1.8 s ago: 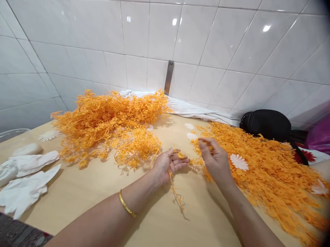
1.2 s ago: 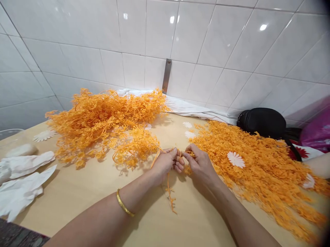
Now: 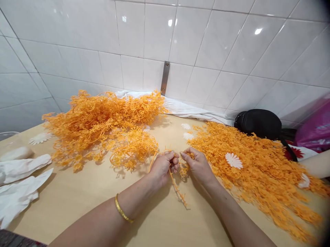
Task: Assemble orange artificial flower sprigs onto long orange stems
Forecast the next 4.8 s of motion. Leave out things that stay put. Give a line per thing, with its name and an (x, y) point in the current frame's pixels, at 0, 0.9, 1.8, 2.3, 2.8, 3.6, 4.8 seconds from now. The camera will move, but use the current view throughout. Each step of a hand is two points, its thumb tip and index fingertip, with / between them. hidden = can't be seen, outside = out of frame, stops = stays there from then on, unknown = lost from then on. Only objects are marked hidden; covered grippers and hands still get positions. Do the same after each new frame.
long orange branching stem: (173, 178) (169, 179) (172, 182) (175, 191) (187, 167) (168, 188) (175, 189)
small orange flower sprig: (184, 169) (207, 170) (209, 172) hidden hidden hidden hidden
tangled clump of orange sprigs: (134, 150) (134, 150) (134, 150) (134, 150) (134, 150) (156, 142) (164, 136)
left hand: (175, 153)/(176, 156) (171, 152)/(171, 156) (175, 153)/(175, 160) (183, 158)/(185, 162) unknown
right hand: (182, 151)/(184, 158) (205, 141)/(208, 148) (211, 142)/(215, 143) (177, 159)/(175, 151) (192, 147)/(191, 155) (174, 164)/(175, 169) (183, 153)/(179, 150)

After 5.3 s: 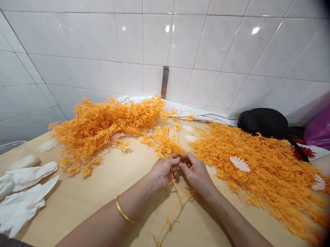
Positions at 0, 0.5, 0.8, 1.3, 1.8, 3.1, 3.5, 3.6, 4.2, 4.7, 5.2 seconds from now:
long orange branching stem: (178, 192) (166, 184) (179, 187) (171, 185) (159, 178) (183, 177) (177, 175) (172, 172) (171, 184) (168, 174) (172, 182)
tangled clump of orange sprigs: (164, 142) (155, 140) (159, 143) (158, 141) (151, 136) (153, 138) (158, 139) (158, 139) (159, 139) (157, 136) (163, 138)
left hand: (182, 158)/(180, 159) (170, 154)/(170, 150) (176, 157)/(177, 156) (171, 152)/(172, 151) (158, 143)/(159, 142) (177, 155)/(177, 154) (173, 147)/(178, 148) (173, 148)/(176, 148) (174, 152)/(174, 152) (168, 145)/(166, 147) (173, 150)/(173, 152)
right hand: (181, 163)/(178, 162) (173, 174)/(173, 181) (204, 150)/(205, 145) (203, 156)/(200, 158) (207, 170)/(206, 173) (178, 159)/(177, 164) (176, 169)/(176, 174) (173, 172)/(175, 180) (177, 140)/(172, 138) (180, 133)/(178, 134) (180, 147)/(182, 147)

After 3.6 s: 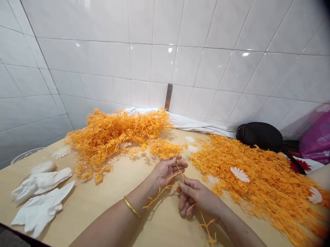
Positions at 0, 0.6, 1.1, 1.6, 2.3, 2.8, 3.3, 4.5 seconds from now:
long orange branching stem: (178, 180) (177, 192) (174, 182) (178, 190) (161, 191) (151, 201) (119, 204) (163, 193)
tangled clump of orange sprigs: (166, 149) (166, 149) (164, 146) (170, 148) (167, 149) (167, 156) (158, 149) (166, 149)
left hand: (178, 158)/(181, 157) (179, 162)/(179, 161) (174, 155)/(172, 156) (178, 160)/(178, 162) (162, 162)/(161, 161) (168, 171)/(161, 173) (134, 163)/(134, 169) (165, 163)/(166, 161)
right hand: (179, 180)/(181, 188) (181, 150)/(176, 148) (184, 144)/(182, 144) (184, 157)/(186, 157) (183, 143)/(183, 145) (176, 139)/(175, 144) (180, 125)/(180, 127) (179, 149)/(177, 146)

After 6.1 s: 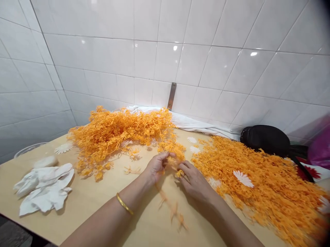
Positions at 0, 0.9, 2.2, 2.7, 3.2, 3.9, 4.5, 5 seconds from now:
long orange branching stem: (164, 196) hidden (187, 207) (187, 209) (178, 195) (169, 206) (167, 204) (167, 204)
right hand: (180, 177)/(175, 172) (184, 186)/(179, 188) (194, 161)/(201, 171) (220, 158)/(219, 157) (197, 169)/(194, 161) (187, 167)/(185, 168) (185, 176)/(176, 169) (180, 173)/(179, 165)

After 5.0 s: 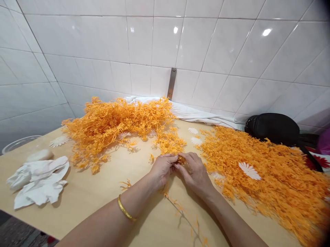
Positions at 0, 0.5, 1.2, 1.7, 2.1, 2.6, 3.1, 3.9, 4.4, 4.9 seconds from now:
long orange branching stem: (166, 196) (157, 200) (157, 200) (155, 199) (157, 197) (160, 194) (162, 196) (157, 190) (147, 190) (149, 190)
left hand: (180, 156)/(179, 158) (179, 162)/(185, 162) (181, 165)/(183, 169) (175, 160)/(175, 168) unknown
right hand: (180, 165)/(178, 157) (189, 160)/(185, 161) (190, 159)/(189, 163) (222, 152)/(219, 147) (188, 157)/(186, 155) (188, 153)/(185, 166) (188, 159)/(195, 165) (189, 164)/(188, 163) unknown

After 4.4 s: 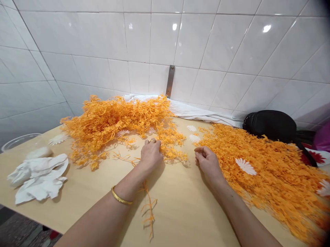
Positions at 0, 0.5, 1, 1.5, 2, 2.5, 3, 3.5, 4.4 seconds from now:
long orange branching stem: (145, 185) (148, 185) (150, 160) stops
small orange flower sprig: hidden hidden hidden hidden hidden (180, 160) (178, 159) (181, 167) (182, 168)
left hand: (156, 152)/(160, 149) (159, 147)/(163, 139) (171, 167)/(179, 152) (174, 161)/(176, 160) (169, 159)/(172, 158) (180, 145)/(182, 156) (177, 150)/(181, 153) (185, 158)/(186, 162) (185, 155)/(185, 162)

